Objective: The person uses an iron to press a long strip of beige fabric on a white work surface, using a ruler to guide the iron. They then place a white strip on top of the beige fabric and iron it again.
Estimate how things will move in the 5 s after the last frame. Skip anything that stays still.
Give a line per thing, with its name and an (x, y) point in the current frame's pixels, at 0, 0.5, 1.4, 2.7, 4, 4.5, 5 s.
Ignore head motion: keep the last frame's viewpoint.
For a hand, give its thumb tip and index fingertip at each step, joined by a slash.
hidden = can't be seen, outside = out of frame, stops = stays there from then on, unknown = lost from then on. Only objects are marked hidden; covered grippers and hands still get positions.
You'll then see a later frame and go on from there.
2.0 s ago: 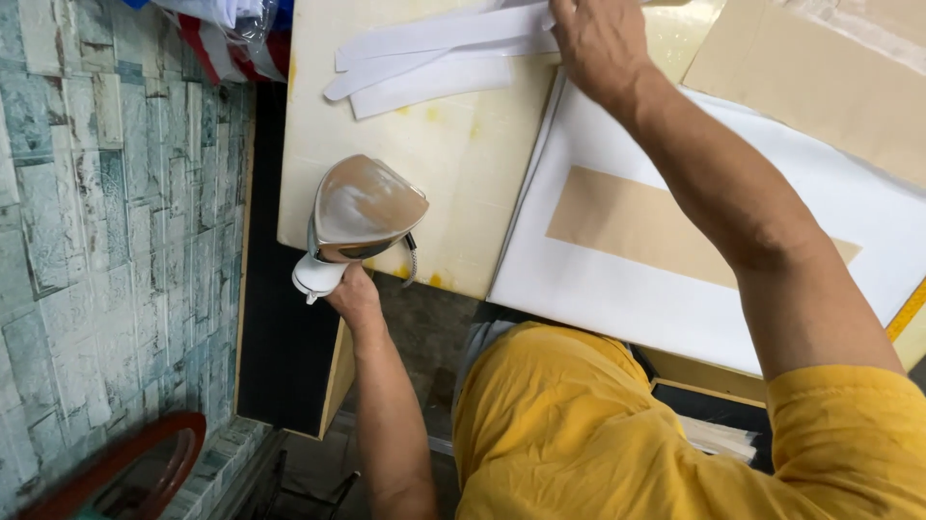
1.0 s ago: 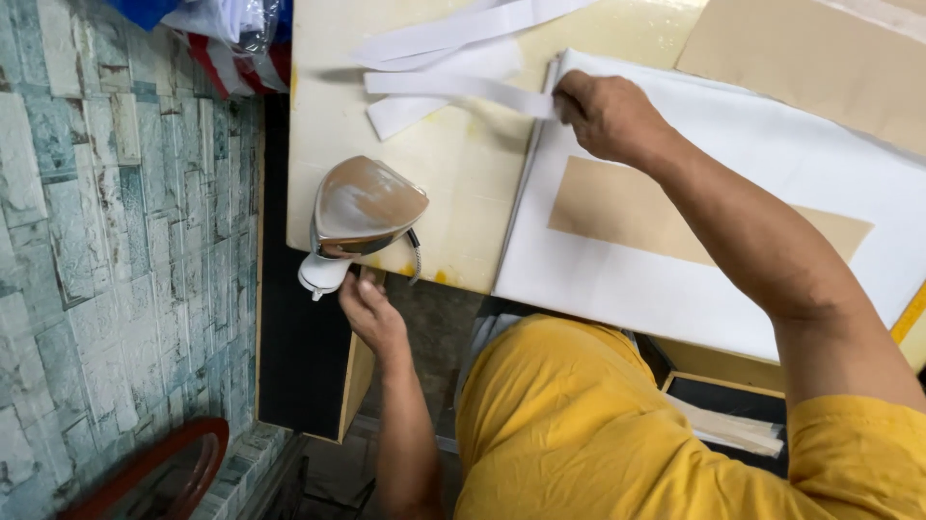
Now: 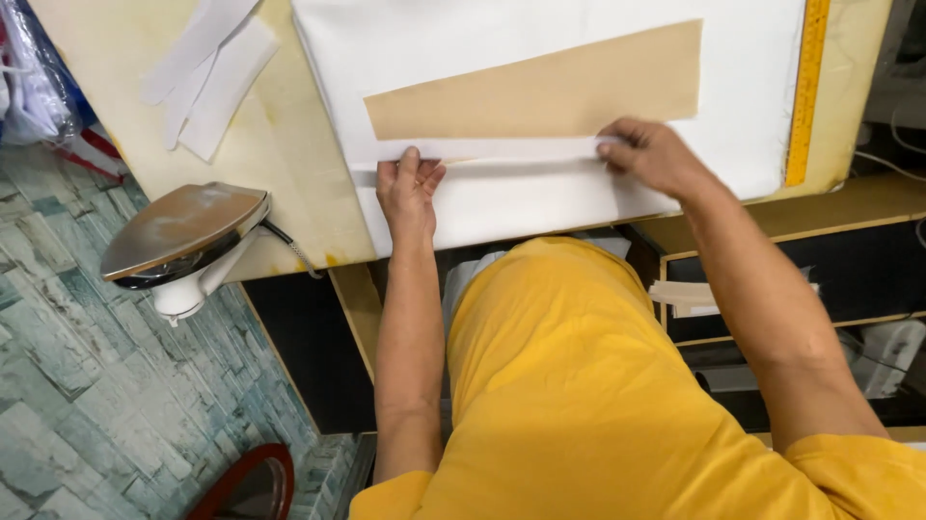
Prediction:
steel iron with white handle: (185, 246) (185, 246) (185, 246) (185, 246) (345, 150) (386, 118) (402, 113)
narrow white fabric strip: (492, 149) (524, 96) (527, 96) (534, 84) stops
left hand: (410, 150)/(407, 151) (421, 118)/(429, 130) (414, 126)/(406, 130) (412, 177)/(396, 151) (357, 181)/(311, 173) (395, 148)/(343, 139) (409, 147)/(357, 131)
right hand: (601, 149)/(596, 143) (644, 73)/(645, 65) (528, 141)/(543, 92) (524, 132)/(544, 80) (522, 135)/(534, 81) (532, 128)/(541, 76) (529, 126)/(538, 80)

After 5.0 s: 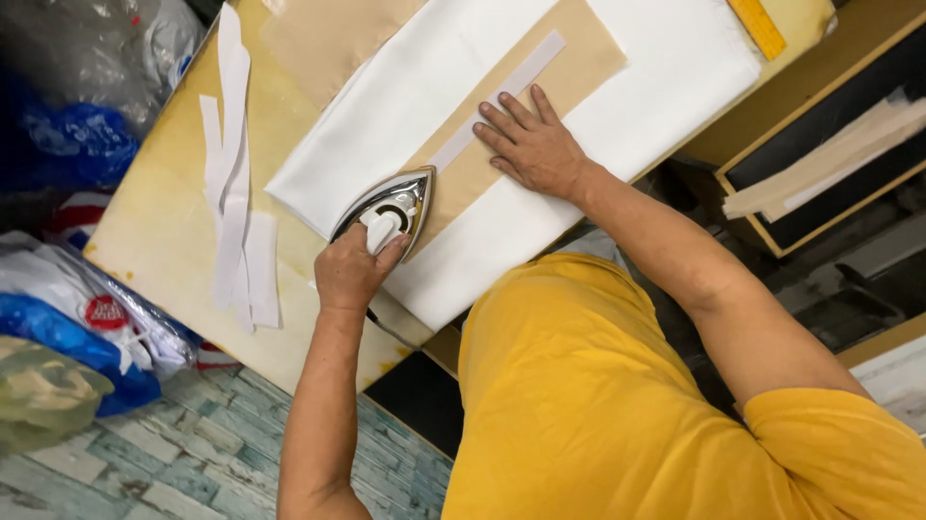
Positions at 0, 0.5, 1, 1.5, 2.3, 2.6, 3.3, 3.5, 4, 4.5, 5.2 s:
steel iron with white handle: (386, 218) (383, 220) (384, 219) (388, 216) (396, 209) (399, 204) (399, 199) (393, 196) (384, 190) (387, 188) (405, 189)
left hand: (406, 240)/(362, 252) (403, 239)/(362, 252) (404, 240)/(363, 253) (404, 242)/(363, 253) (413, 234)/(369, 245) (416, 230)/(372, 242) (422, 225)/(379, 235) stops
right hand: (490, 163)/(474, 126) (514, 123)/(519, 74) (528, 109)/(531, 65) (534, 112)/(542, 71) (522, 140)/(542, 94) (522, 139)/(542, 94) (490, 115)/(480, 92) (479, 94)/(461, 87) (480, 87)/(473, 99) (570, 93)/(583, 58) (591, 103)/(614, 59)

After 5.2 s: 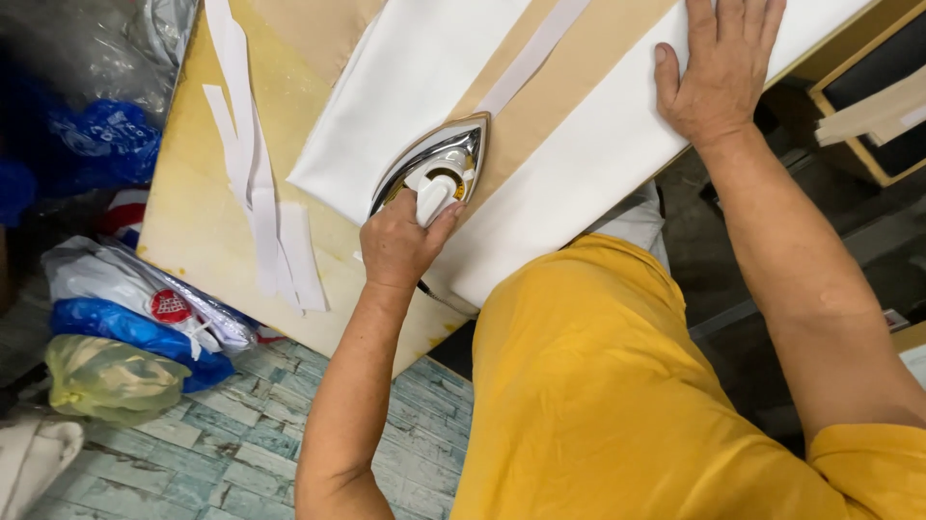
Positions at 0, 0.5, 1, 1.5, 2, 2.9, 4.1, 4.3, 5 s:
steel iron with white handle: (435, 178) (437, 179) (438, 179) (445, 165) (454, 149) (463, 136) stops
left hand: (458, 208)/(411, 221) (458, 208)/(411, 223) (457, 207)/(413, 218) (467, 193)/(420, 209) (476, 178)/(425, 194) (483, 166)/(431, 182) (488, 165)/(436, 181) stops
right hand: (662, 43)/outside (592, 85)/(605, 33) (538, 91)/(543, 25) (569, 49)/outside (570, 48)/outside outside outside stops

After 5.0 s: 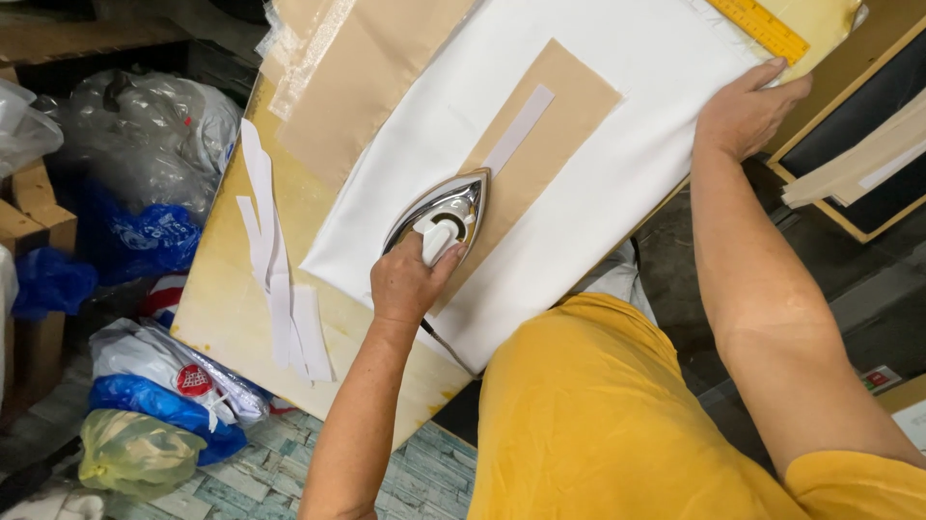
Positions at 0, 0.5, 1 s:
left hand: (460, 248)/(416, 264) (464, 245)/(419, 257) (471, 239)/(427, 248)

